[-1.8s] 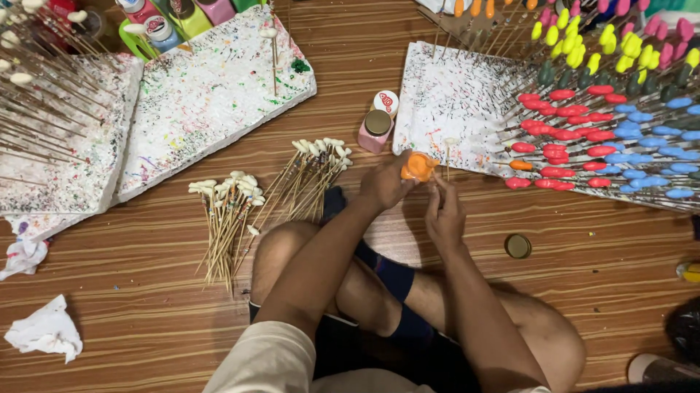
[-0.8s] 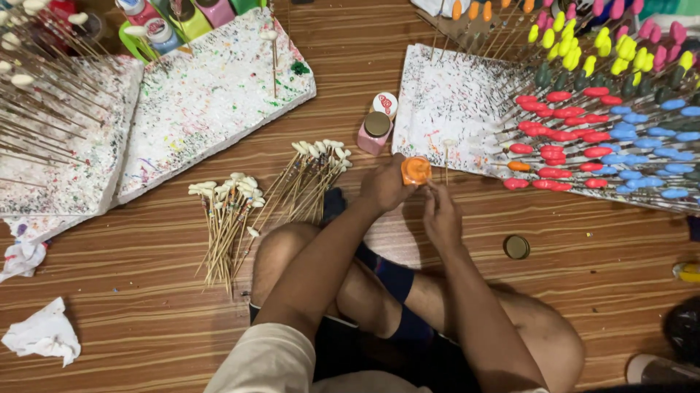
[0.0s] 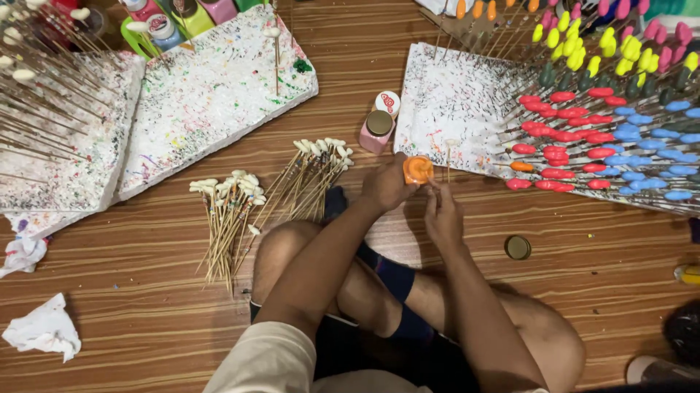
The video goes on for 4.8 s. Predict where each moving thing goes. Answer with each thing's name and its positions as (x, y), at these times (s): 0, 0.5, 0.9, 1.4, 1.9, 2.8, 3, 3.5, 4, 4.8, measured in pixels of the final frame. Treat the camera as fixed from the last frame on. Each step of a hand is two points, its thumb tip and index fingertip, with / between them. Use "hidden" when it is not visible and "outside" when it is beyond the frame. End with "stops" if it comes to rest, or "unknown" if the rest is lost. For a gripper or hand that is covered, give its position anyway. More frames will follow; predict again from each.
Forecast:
orange paint jar: (418, 169) (417, 169) (419, 171) (418, 170) (417, 170) (421, 170) (423, 171) (438, 171) stops
stick with orange tip: (431, 182) (431, 182) (435, 182) (432, 183) (431, 182) (437, 172) (439, 171) (445, 171) (447, 172) (450, 189)
left hand: (414, 186)/(404, 168) (413, 184)/(404, 166) (414, 184)/(404, 168) (415, 185)/(405, 168) (415, 185)/(405, 167) (409, 191)/(399, 181) (416, 198)/(417, 193) (441, 197)/(452, 174) (444, 193)/(454, 178) (442, 190)/(447, 184)
right hand: (429, 193)/(427, 182) (429, 192)/(427, 183) (434, 190)/(432, 179) (431, 191)/(428, 181) (429, 192)/(428, 182) (437, 187)/(436, 172) (440, 186)/(441, 170) (449, 188)/(448, 176) (451, 191)/(450, 182) (443, 195)/(444, 186)

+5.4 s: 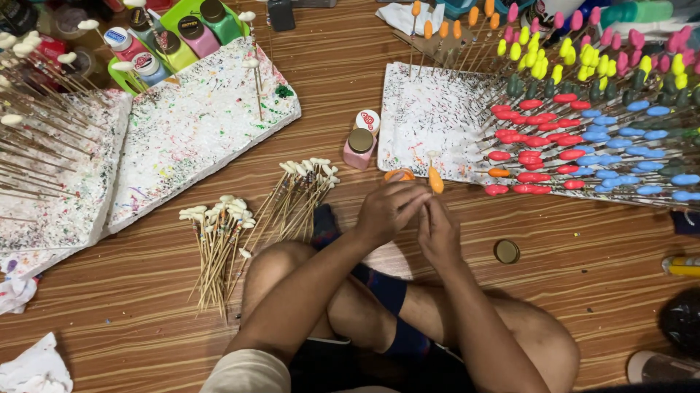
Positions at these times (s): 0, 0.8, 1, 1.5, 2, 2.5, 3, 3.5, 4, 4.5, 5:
stick with orange tip: (433, 190) (410, 187) (398, 183) (408, 192) (428, 212) (431, 216) (431, 216) (431, 217) (430, 217) (428, 216) (395, 177)
banded stick with white tip: (428, 175) (428, 175) (428, 175) (449, 177) (518, 218) (512, 217) (513, 216) (514, 217) (516, 217) (525, 221) (451, 179)
left hand: (425, 198)/(427, 191) (406, 182)/(411, 177) (397, 172)/(400, 166) (404, 174)/(407, 172) (425, 191)/(430, 189) (429, 198)/(433, 196) (429, 198)/(433, 196) (431, 198)/(434, 197) (429, 198)/(432, 197) (428, 195)/(431, 196) (394, 165)/(397, 159)
right hand: (422, 209)/(417, 201) (419, 209)/(409, 202) (432, 201)/(436, 199) (439, 200)/(445, 207) (478, 194)/(471, 188) (471, 193)/(463, 188) (471, 191)/(463, 188) (472, 192)/(465, 189) (473, 191)/(467, 189) (483, 192)/(476, 189) (435, 195)/(444, 209)

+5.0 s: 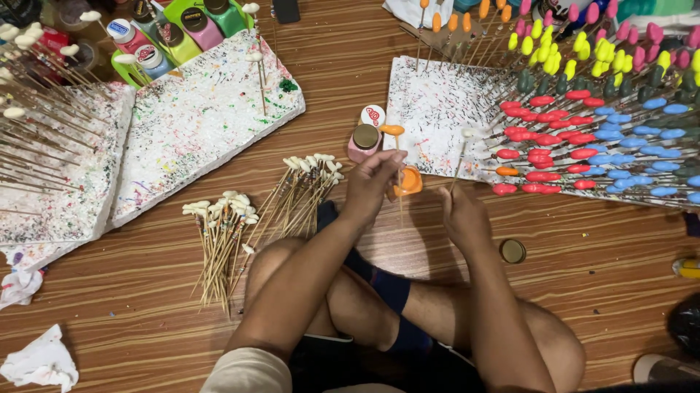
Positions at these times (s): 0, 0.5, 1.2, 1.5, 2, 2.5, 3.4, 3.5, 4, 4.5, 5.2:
stick with orange tip: (398, 172) (392, 163) (413, 158) (415, 167) (405, 124) (415, 30) (410, 18) (410, 16) (410, 18) (410, 24) (412, 32)
banded stick with white tip: (456, 175) (439, 184) (435, 191) (431, 184) stops
left hand: (397, 159)/(401, 153) (387, 155)/(397, 149) (408, 168)/(410, 158) (409, 171)/(413, 162) (401, 139)/(402, 133) (412, 41)/(414, 35) (410, 24)/(412, 20) (409, 24)/(411, 20) (408, 27)/(412, 23) (409, 32)/(410, 31) (387, 74)/(389, 63)
right hand: (440, 191)/(448, 205) (431, 196)/(437, 208) (429, 196)/(436, 205) (439, 192)/(447, 192) (437, 171)/(448, 160) (431, 140)/(452, 132) (425, 139)/(456, 134) (423, 139)/(455, 132) (421, 139)/(454, 134) (420, 140)/(453, 134) (439, 151)/(447, 136)

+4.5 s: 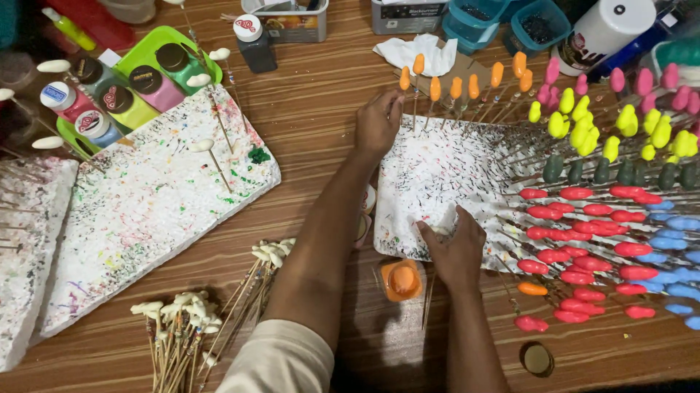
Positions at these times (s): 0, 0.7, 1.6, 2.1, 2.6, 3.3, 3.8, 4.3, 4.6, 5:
stick with orange tip: (402, 96) (407, 110) stops
left hand: (402, 99)/(403, 97) (377, 153)/(379, 138) (306, 221)/(307, 219) (305, 233)/(304, 226) (301, 228)/(303, 219) (305, 250)/(309, 236) (307, 231)/(303, 221) (316, 247)/(312, 234) (313, 243)/(310, 226) (309, 234)/(312, 223)
right hand: (418, 224)/(456, 211) (440, 247)/(449, 225) (465, 332)/(469, 313) (448, 327)/(453, 308) (447, 323)/(453, 303) (443, 317)/(450, 297) (446, 317)/(451, 297) (448, 310)/(450, 290) stops

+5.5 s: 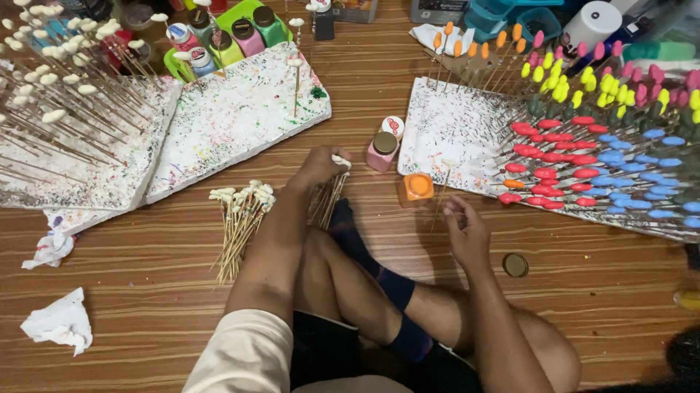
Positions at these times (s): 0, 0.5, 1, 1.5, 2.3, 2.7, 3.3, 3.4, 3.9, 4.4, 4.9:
stick with white tip: hidden hidden hidden hidden (412, 206) (421, 208) (441, 211) (443, 213) (431, 209) (435, 227) (443, 220)
stick with white tip: hidden hidden hidden hidden (437, 201) (445, 206) (465, 207) (467, 207) (482, 213) (479, 213) (476, 213)
stick with white tip: hidden hidden hidden hidden (426, 203) (434, 208) (454, 211) (456, 211) (468, 215) stops
left hand: (346, 170)/(349, 160) (350, 172)/(350, 164) (349, 173)/(347, 165) (338, 175)/(340, 165) (434, 208)/(439, 193) (448, 219)/(444, 199) (448, 220)/(454, 201) (449, 222)/(457, 205) (431, 212)/(443, 194) (434, 225)/(440, 216) (443, 224)/(453, 208)
right hand: (449, 212)/(452, 199) (450, 215)/(455, 200) (453, 217)/(457, 202) (450, 217)/(454, 202) (440, 220)/(448, 201) (441, 220)/(450, 209) (465, 216)/(473, 201) (464, 215)/(471, 202) (478, 217)/(486, 205) (474, 216)/(482, 207) (473, 217)/(477, 206)

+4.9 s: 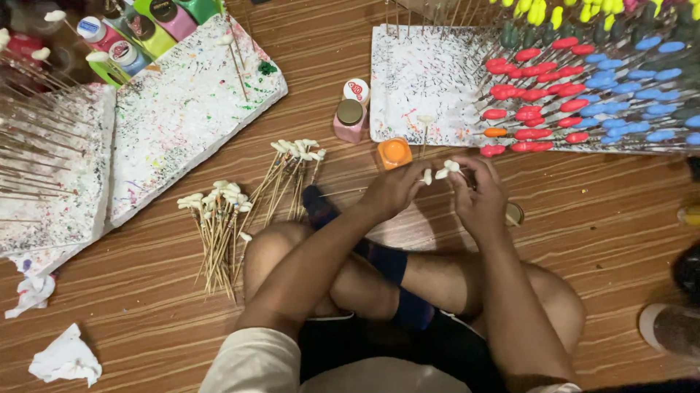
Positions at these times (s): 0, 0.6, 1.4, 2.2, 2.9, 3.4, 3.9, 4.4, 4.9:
stick with white tip: (424, 178) (442, 189) hidden hidden (434, 191) stops
stick with white tip: (454, 168) (472, 187) (470, 181) (464, 183) (466, 217) (453, 217) (430, 197) (457, 182) (459, 175)
stick with white tip: (443, 174) (467, 189) (470, 178) (488, 191) (504, 201) (507, 195) (503, 201) (490, 212) (490, 212)
left hand: (423, 184)/(430, 164) (440, 194)/(436, 183) (460, 192)/(459, 184) (457, 196)/(457, 189) (450, 213)/(453, 205) (431, 214)/(434, 197) (391, 171)/(394, 155) (384, 151)/(395, 145) (383, 153)/(396, 154)
right hand: (451, 172)/(453, 160) (470, 193)/(473, 184) (469, 188)/(470, 178) (460, 191)/(464, 182) (467, 184)/(469, 180) (463, 188)/(470, 177) (455, 198)/(458, 185) (449, 179)/(442, 172) (470, 174)/(457, 171)

